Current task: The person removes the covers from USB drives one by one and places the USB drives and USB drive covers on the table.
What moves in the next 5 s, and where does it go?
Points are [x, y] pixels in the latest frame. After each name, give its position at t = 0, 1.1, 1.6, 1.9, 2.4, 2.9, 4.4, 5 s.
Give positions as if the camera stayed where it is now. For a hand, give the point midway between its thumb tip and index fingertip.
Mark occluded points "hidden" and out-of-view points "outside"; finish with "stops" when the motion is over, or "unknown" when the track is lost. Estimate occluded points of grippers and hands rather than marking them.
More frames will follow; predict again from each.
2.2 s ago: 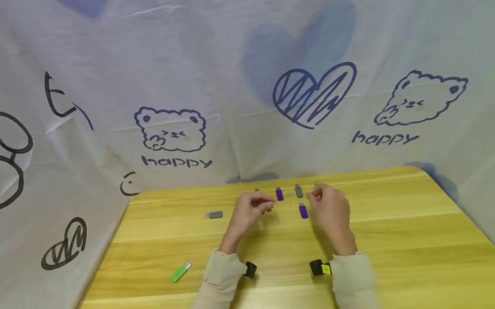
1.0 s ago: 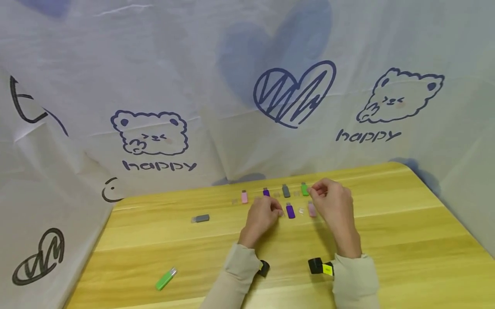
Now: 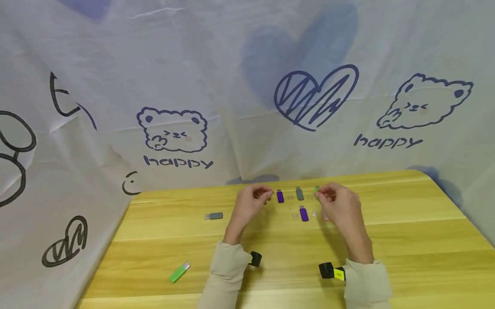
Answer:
gray USB drive: [216, 215] [216, 215] [216, 215] [216, 215] [214, 217] [215, 217] [259, 202] [277, 199]
clear USB cap: [207, 217] [207, 217] [207, 217] [207, 217] [208, 217] [209, 217] [250, 200] [268, 197]
left hand: [270, 191] [205, 183] [199, 186] [199, 186] [200, 186] [200, 185] [215, 182] [231, 183]
right hand: [312, 192] [252, 199] [225, 207] [216, 209] [212, 213] [214, 214] [250, 200] [268, 197]

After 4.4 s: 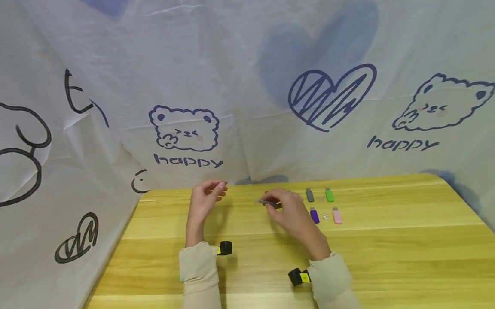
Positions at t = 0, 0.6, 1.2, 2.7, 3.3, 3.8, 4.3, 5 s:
gray USB drive: [270, 203] [288, 200] [287, 196] [281, 198] [288, 199] [300, 202] [294, 217] [293, 219]
clear USB cap: [261, 201] [279, 198] [280, 192] [275, 193] [263, 187] [266, 191] [267, 194] [270, 199]
left hand: [225, 182] [241, 184] [266, 187] [272, 189] [261, 185] [262, 189] [264, 192] [266, 196]
right hand: [260, 201] [279, 198] [281, 193] [277, 195] [284, 195] [295, 197] [289, 209] [290, 212]

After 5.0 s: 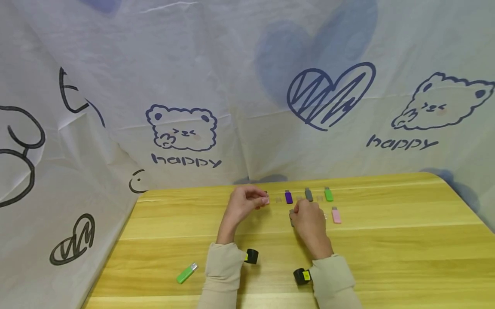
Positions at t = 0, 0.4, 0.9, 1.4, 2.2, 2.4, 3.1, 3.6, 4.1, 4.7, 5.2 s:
clear USB cap: [268, 199] [272, 203] [282, 215] stops
green USB drive: [186, 275] [186, 275] [186, 275] [186, 275] [186, 275] [186, 275] [186, 275] [186, 275] [183, 275] [188, 272] [210, 248]
left hand: [265, 196] [269, 200] [279, 210] [280, 212] [262, 196] [248, 192] [193, 188] [164, 200] [153, 205] [160, 201] [177, 193]
right hand: [289, 212] [291, 206] [298, 199] [299, 199] [290, 197] [284, 194] [234, 215] [203, 245] [184, 270] [192, 265] [211, 243]

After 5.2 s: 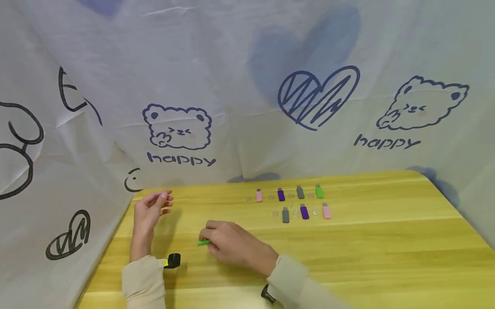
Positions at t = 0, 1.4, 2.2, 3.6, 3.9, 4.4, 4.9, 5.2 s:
green USB drive: [204, 242] [271, 184] [268, 190] [262, 193] [270, 191] [267, 199] [261, 214] [261, 216]
clear USB cap: hidden [264, 190] [260, 186] [256, 188] [243, 182] [240, 186] [238, 190] [240, 196]
left hand: [173, 190] [257, 187] [257, 185] [253, 184] [240, 182] [238, 186] [237, 189] [238, 194]
right hand: [206, 238] [267, 183] [264, 189] [260, 192] [266, 189] [263, 194] [257, 206] [257, 208]

